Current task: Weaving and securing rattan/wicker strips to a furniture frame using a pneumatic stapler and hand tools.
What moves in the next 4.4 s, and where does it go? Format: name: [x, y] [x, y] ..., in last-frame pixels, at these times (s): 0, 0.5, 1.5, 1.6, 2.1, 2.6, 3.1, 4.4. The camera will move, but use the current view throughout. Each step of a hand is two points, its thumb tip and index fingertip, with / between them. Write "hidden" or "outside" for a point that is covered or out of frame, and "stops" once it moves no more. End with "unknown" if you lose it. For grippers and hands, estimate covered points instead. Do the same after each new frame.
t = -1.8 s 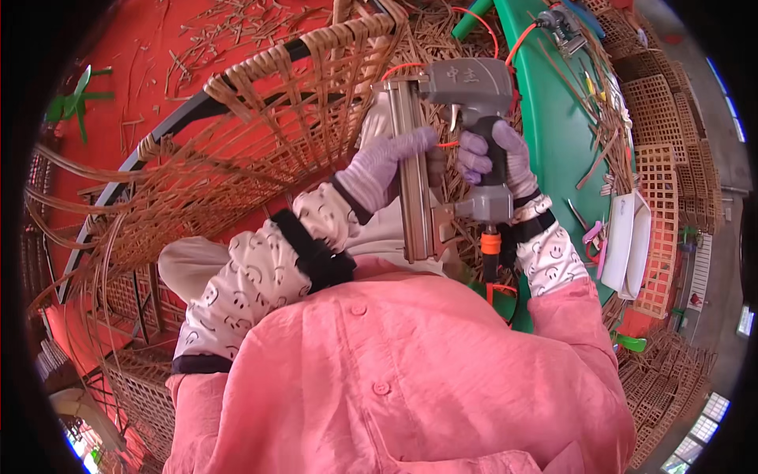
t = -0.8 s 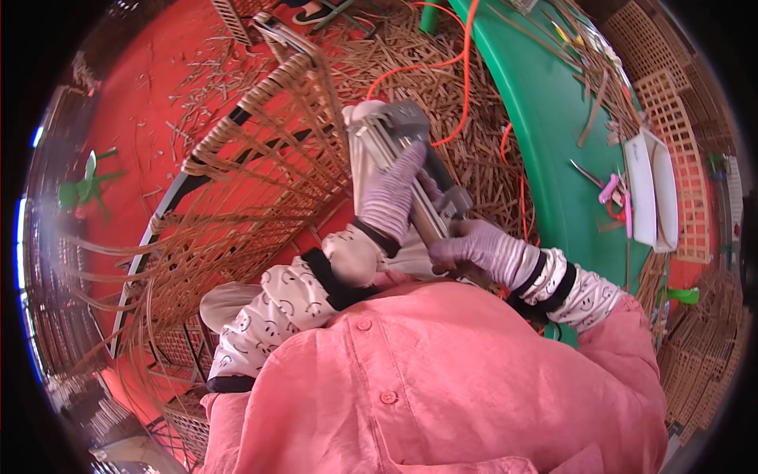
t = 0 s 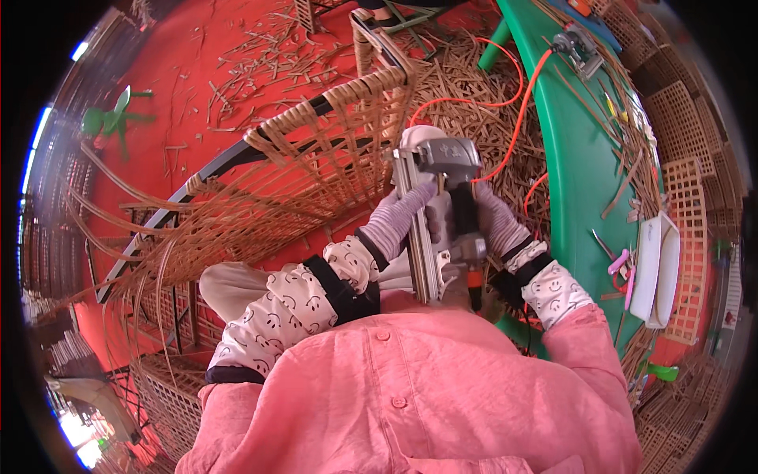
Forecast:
grey pneumatic stapler with red cap: [443, 207] [507, 184] [592, 178] stops
woven rattan furniture frame: [278, 184] [278, 184] [296, 189] [296, 196] [292, 199] [297, 203] [283, 195] [275, 205]
tan rattan strip: hidden hidden [273, 152] [278, 156] [286, 178] [273, 165] [278, 150] [277, 187]
left hand: [428, 181]/[427, 197] [393, 240]/[369, 216] [270, 162]/[265, 137] [271, 165]/[269, 140] [274, 165]/[284, 135] [263, 174]/[263, 149] [266, 222]/[259, 212] [319, 215]/[317, 242]
right hand: [483, 177]/[451, 194] [534, 205]/[506, 188] [503, 117]/[511, 80] [402, 125]/[385, 73] [311, 184]/[290, 168] [293, 167]/[281, 134] [292, 159]/[283, 128] [281, 173]/[270, 149]

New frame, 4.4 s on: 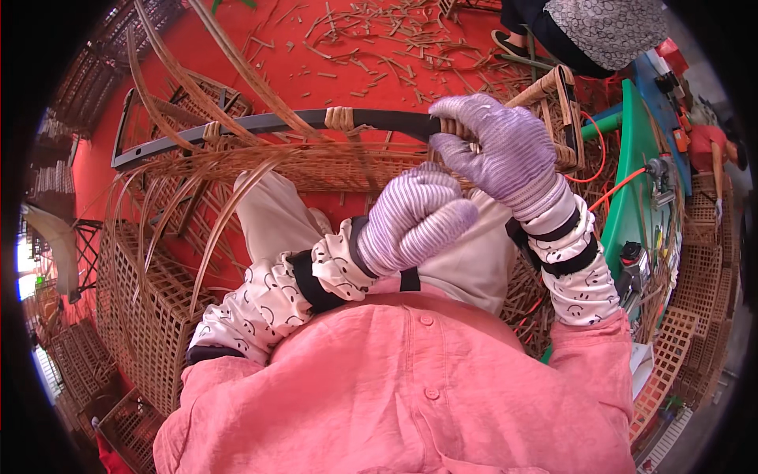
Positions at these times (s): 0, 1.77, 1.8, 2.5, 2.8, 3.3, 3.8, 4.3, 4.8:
grey pneumatic stapler with red cap: [631, 271] [631, 271] [631, 271] [631, 271] [631, 271] [631, 271] [631, 271] [625, 287] [641, 288]
woven rattan furniture frame: [361, 154] [355, 182] [355, 182] [303, 173] [312, 170] [310, 169] [363, 173] [415, 171] [411, 164]
tan rattan strip: [432, 154] [417, 157] [418, 156] [443, 142] [444, 134] [432, 149] [409, 125] [379, 114] [399, 111]
left hand: [469, 210]/[441, 228] [384, 48]/[374, 69] [386, 48]/[377, 69] [453, 174]/[422, 152] [454, 150]/[447, 150] [424, 162]/[418, 196] [409, 154]/[411, 138] [385, 135]/[381, 135] [405, 134]/[394, 134]
right hand: [437, 143]/[439, 114] [433, 141]/[438, 117] [430, 143]/[435, 119] [450, 143]/[440, 110] [448, 140]/[437, 108] [414, 172]/[421, 131] [403, 171]/[427, 138] [623, 292]/[643, 301] [637, 292]/[638, 286]

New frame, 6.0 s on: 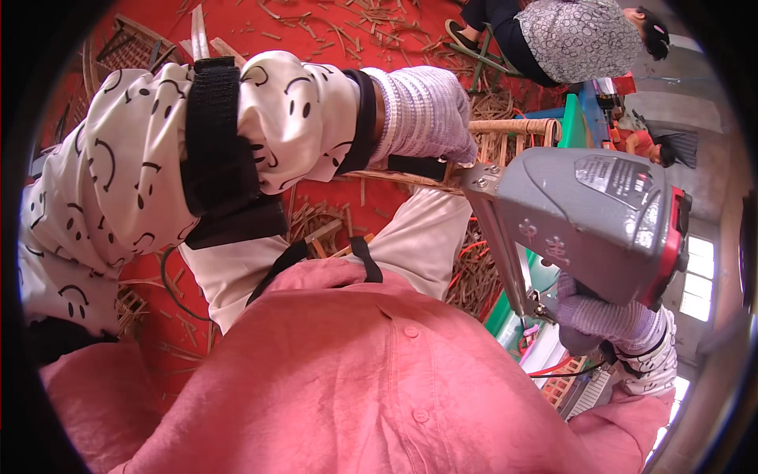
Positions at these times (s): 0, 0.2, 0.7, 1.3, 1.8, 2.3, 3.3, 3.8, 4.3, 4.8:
grey pneumatic stapler with red cap: [574, 235] [591, 242] [631, 285] [570, 260] [571, 250] stops
woven rattan furniture frame: [397, 175] [405, 173] [392, 171] [432, 172] [417, 165] [421, 157] [396, 187] [386, 182] [355, 179] [353, 169]
pink-handled snips: hidden hidden hidden [524, 334] [522, 337] [520, 336] [506, 181] [505, 182] [588, 218] hidden
tan rattan strip: [452, 172] [468, 169] [463, 159] [420, 114] [384, 88] [390, 83] [464, 164] [463, 164] hidden hidden
left hand: [467, 158]/[449, 150] [481, 155]/[461, 148] [480, 141]/[457, 138] [391, 158]/[412, 132] [374, 121]/[389, 86] [364, 115]/[396, 96] [470, 143]/[464, 140] [473, 142]/[462, 140] [438, 261]/[457, 184] [415, 268]/[444, 224]
right hand: [569, 304]/[563, 283] [581, 303]/[578, 281] [612, 276]/[607, 259] [552, 250]/[556, 258] [529, 334]/[535, 329] [512, 340]/[519, 335] [509, 204]/[528, 161] [509, 205]/[520, 162] [571, 224]/[589, 195] [529, 350]/[537, 353]

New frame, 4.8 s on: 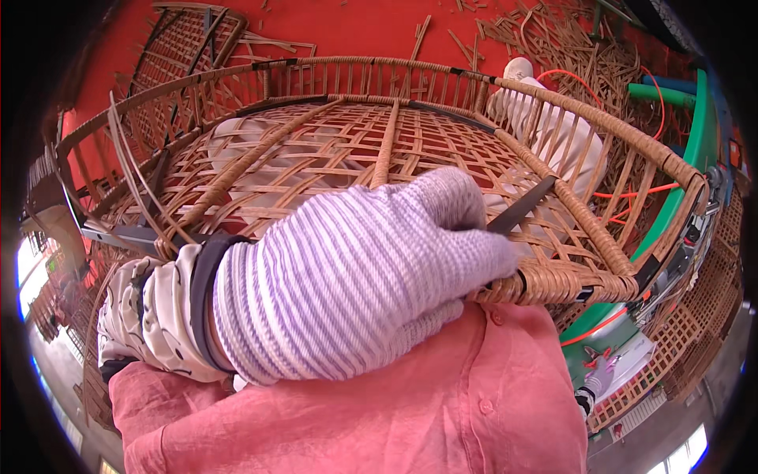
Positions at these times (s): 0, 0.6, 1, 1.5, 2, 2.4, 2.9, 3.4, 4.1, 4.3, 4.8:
woven rattan furniture frame: [373, 160] [352, 181] [326, 150] [333, 179] [281, 99] [287, 108] [278, 129] [398, 172] [313, 131] [315, 135] [321, 146]
tan rattan strip: hidden hidden hidden hidden hidden hidden hidden [530, 155] [517, 158] [511, 161] [470, 158]
left hand: [444, 307]/[502, 252] [403, 144]/[407, 91] [238, 87]/[227, 63] [513, 9]/outside [513, 175]/[457, 78] [523, 181]/[457, 89] [494, 176]/[555, 111] [458, 159]/[514, 129] [489, 212]/[480, 180] [501, 225]/[499, 188] [434, 177]/[444, 145]
right hand: [605, 355]/[612, 360] [642, 326]/[646, 323] [661, 198]/[701, 164] unknown

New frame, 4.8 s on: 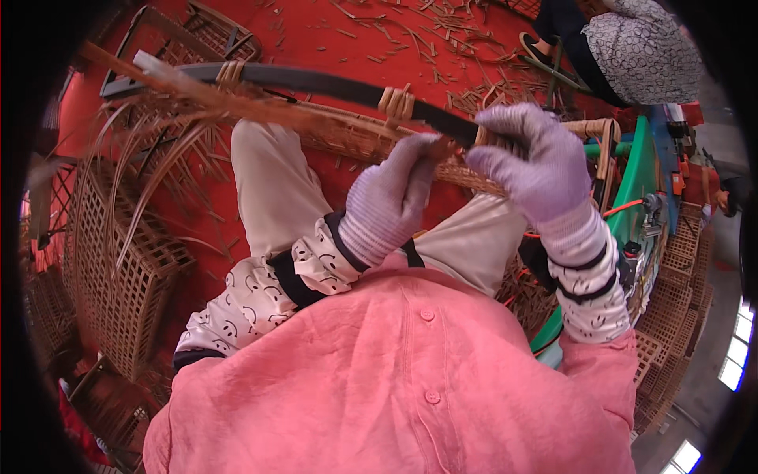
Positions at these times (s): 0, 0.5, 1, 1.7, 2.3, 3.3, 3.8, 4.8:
woven rattan furniture frame: [355, 124] [371, 174] [378, 163] [348, 146] [354, 163] [367, 168] [364, 189] [360, 191]
tan rattan strip: [448, 147] [449, 240] [463, 193] [450, 178] [459, 170] [435, 216] [423, 258] [405, 250]
left hand: [422, 164]/[429, 144] [391, 225]/[400, 210] [409, 214]/[417, 198] [466, 224]/[448, 230] [477, 226]/[473, 233] [381, 215]/[371, 202] [380, 233]/[377, 229] [382, 244]/[378, 241]
right hand: [469, 157]/[483, 128] [449, 281]/[467, 228] [446, 241]/[465, 188] [461, 172]/[476, 140] [465, 154]/[474, 128] [442, 267]/[464, 219] [445, 280]/[468, 219] [433, 278]/[460, 224]

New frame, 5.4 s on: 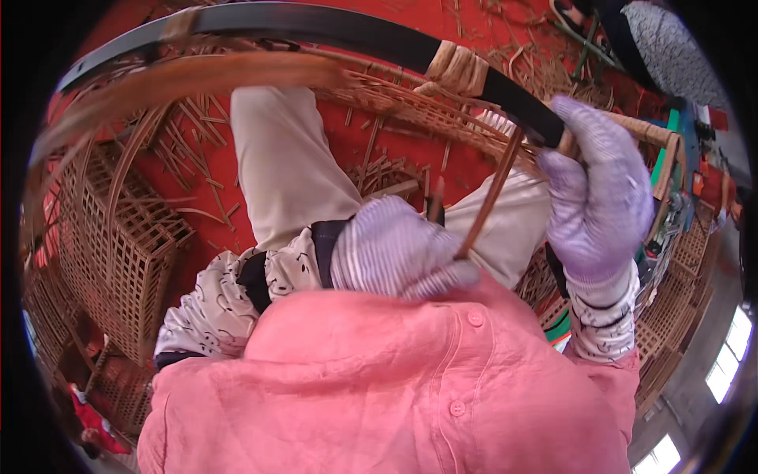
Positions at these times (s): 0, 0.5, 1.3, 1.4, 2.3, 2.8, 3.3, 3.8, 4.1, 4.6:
woven rattan furniture frame: [397, 101] [469, 164] [339, 61] [336, 71] [395, 128] [416, 115] [405, 123] [325, 94] [329, 115] [250, 93]
tan rattan strip: [491, 196] [501, 131] outside outside [529, 117] [533, 113] [538, 113] [529, 110] [526, 119] hidden
left hand: [461, 278]/[433, 265] [657, 175]/[601, 124] [495, 140]/[492, 80] [501, 145]/[494, 71] [546, 95]/[507, 63] [559, 82]/[508, 43] [573, 85]/[508, 50] [487, 195]/[500, 140] [483, 198]/[473, 123] [580, 209]/[547, 221]
right hand: [553, 147]/[567, 99] [524, 143]/[556, 116] [535, 110]/[557, 80] [533, 114]/[552, 82] [498, 141]/[542, 126] [536, 153]/[561, 117] [531, 162]/[569, 121] [509, 135]/[523, 100] [517, 148]/[525, 115] [496, 142]/[541, 110]

